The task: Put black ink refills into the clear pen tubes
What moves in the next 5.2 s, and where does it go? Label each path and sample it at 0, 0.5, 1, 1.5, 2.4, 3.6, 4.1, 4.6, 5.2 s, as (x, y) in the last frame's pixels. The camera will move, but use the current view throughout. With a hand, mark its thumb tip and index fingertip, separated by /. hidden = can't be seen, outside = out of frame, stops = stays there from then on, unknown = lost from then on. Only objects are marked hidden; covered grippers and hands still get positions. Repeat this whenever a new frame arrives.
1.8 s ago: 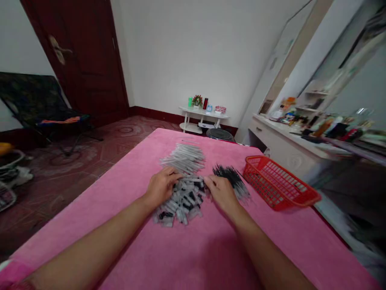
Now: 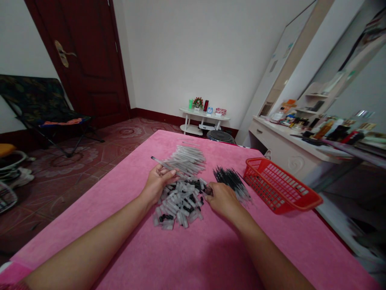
clear pen tube with black refill: (167, 167) (174, 174) (179, 178) (179, 181) (268, 163) hidden hidden hidden hidden
clear pen cap: (206, 189) (199, 184) (196, 183) (194, 186) hidden hidden hidden hidden hidden
black ink refill: hidden hidden hidden hidden hidden hidden (224, 182) (208, 185) (202, 182)
left hand: (177, 171)/(173, 167) (186, 178)/(180, 176) (187, 179)/(183, 178) (190, 185)/(185, 183) (168, 169)/(170, 168) (167, 176)/(171, 175) (167, 174)/(171, 173) (168, 174)/(172, 172) (171, 175)/(174, 174)
right hand: (207, 196)/(207, 196) (201, 189)/(197, 184) (201, 187)/(197, 182) (199, 190)/(196, 188) (274, 170)/(275, 170) (220, 194)/(227, 192) (231, 188)/(230, 190) (215, 190)/(211, 190) (215, 187)/(209, 186)

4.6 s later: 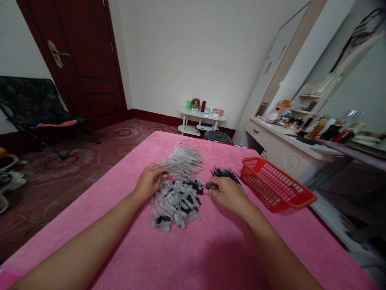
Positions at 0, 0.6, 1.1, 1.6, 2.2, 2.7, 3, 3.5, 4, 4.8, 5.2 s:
clear pen tube: (169, 174) (171, 175) (168, 175) (168, 176) (179, 181) stops
small black pen tip: hidden hidden hidden (202, 190) (195, 188) (194, 187) (194, 187) (194, 187) hidden hidden hidden
left hand: (165, 175)/(169, 173) (168, 176)/(171, 175) (168, 174)/(171, 172) (169, 174)/(170, 173) (178, 184)/(181, 182) stops
right hand: (212, 190)/(208, 190) (212, 187)/(206, 187) (199, 189)/(199, 187) (202, 196)/(203, 192) (195, 192)/(193, 187) (195, 192)/(193, 188) (195, 192)/(195, 189) (195, 193)/(193, 190) (196, 186)/(195, 196) (194, 188)/(195, 192) (195, 187)/(197, 197)

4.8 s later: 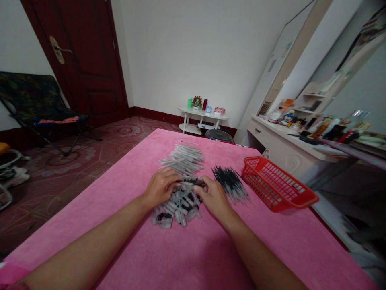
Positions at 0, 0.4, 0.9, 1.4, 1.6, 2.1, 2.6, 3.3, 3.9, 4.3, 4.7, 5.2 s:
clear pen tube: (182, 181) (182, 181) (182, 181) (182, 182) (182, 181) (178, 176) (171, 166) (175, 171) (180, 175) (182, 179) (184, 183) (207, 171)
clear pen cap: hidden hidden hidden hidden hidden (200, 197) (201, 181) (198, 182) (199, 181) (197, 184) (199, 193) hidden
left hand: (180, 183)/(184, 181) (181, 184)/(184, 182) (180, 185)/(184, 183) (181, 185)/(185, 183) (179, 183)/(183, 181) (177, 179)/(180, 178) (174, 168)/(171, 164) (178, 172)/(174, 168) (183, 175)/(176, 174) (183, 179)/(174, 177) (186, 184)/(177, 180) (182, 175)/(181, 170)
right hand: (196, 186)/(196, 190) (196, 185)/(198, 195) (195, 186)/(197, 194) (194, 187)/(197, 195) (195, 187)/(200, 198) (203, 205)/(203, 205) (198, 185)/(199, 186) (199, 186)/(195, 184) (202, 184)/(198, 185) (200, 189)/(200, 193) (200, 195)/(201, 200) (212, 178)/(207, 179)

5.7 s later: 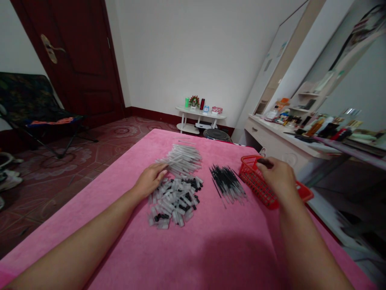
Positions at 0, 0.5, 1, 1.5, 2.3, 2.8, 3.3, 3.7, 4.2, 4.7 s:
clear pen tube: hidden (169, 174) (170, 173) (174, 175) (161, 166) (176, 176) (178, 178) stops
black ink refill: hidden (215, 184) (202, 181) (195, 182) hidden hidden hidden hidden hidden hidden
small black pen tip: hidden hidden hidden hidden (199, 187) (198, 183) (195, 183) stops
left hand: (167, 171)/(170, 165) (167, 178)/(173, 176) (166, 176)/(171, 174) (171, 178)/(175, 177) (162, 167)/(164, 164) (172, 179)/(177, 177) (174, 180)/(178, 178) stops
right hand: (259, 164)/(258, 161) (217, 193)/(220, 191) (212, 185)/(208, 187) (209, 188)/(205, 189) (200, 190)/(201, 189) (200, 184)/(201, 185) (196, 183)/(198, 183) stops

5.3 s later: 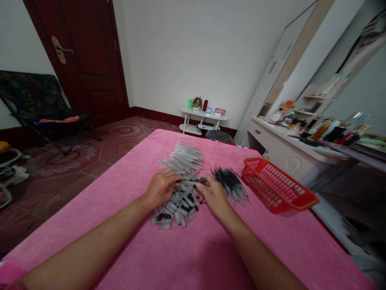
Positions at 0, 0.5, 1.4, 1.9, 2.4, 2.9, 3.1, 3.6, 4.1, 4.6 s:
clear pen tube: (183, 180) (184, 180) (184, 181) (175, 174) (167, 166) (173, 168) (173, 169) (177, 173) (180, 179) (208, 172)
clear pen cap: hidden hidden hidden hidden (201, 195) (195, 183) (195, 183) (195, 183) (194, 189) hidden
left hand: (179, 183)/(183, 181) (179, 183)/(183, 182) (180, 184)/(183, 182) (173, 173)/(175, 170) (172, 168)/(167, 163) (178, 171)/(174, 167) (179, 172)/(174, 168) (183, 175)/(177, 171) (186, 182)/(180, 177) (185, 179)/(186, 170)
right hand: (198, 184)/(199, 187) (199, 182)/(200, 195) (197, 184)/(200, 193) (196, 191)/(199, 194) (202, 197)/(203, 200) (197, 187)/(195, 185) (197, 188)/(194, 184) (197, 187)/(194, 185) (196, 188)/(199, 195) (210, 178)/(206, 183)

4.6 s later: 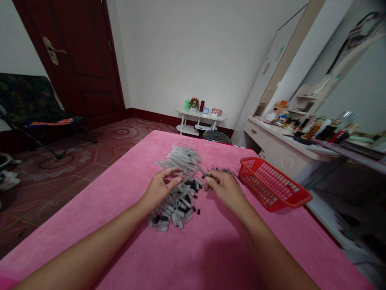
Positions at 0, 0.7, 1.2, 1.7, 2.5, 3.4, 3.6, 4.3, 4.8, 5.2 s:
clear pen tube: hidden hidden (170, 175) (174, 175) (178, 176) (170, 172) (178, 177) (179, 178) (180, 179) (182, 181)
black ink refill: hidden hidden (211, 180) (199, 180) hidden hidden hidden hidden hidden hidden
small black pen tip: (198, 212) (198, 212) (198, 212) (198, 212) (198, 212) (198, 195) (195, 186) (199, 181) (195, 185) (193, 184)
left hand: (182, 180)/(183, 172) (166, 179)/(172, 174) (166, 178)/(175, 174) (169, 178)/(176, 176) (172, 181)/(180, 179) (167, 174)/(172, 172) (172, 181)/(180, 178) (173, 182)/(180, 179) stops
right hand: (206, 179)/(203, 184) (238, 172)/(237, 172) (222, 188)/(221, 190) (209, 186)/(206, 185) (202, 181)/(202, 176) (201, 199)/(198, 198) (197, 188)/(197, 186) (201, 181)/(198, 180) (197, 186)/(197, 183) (197, 187)/(195, 185)

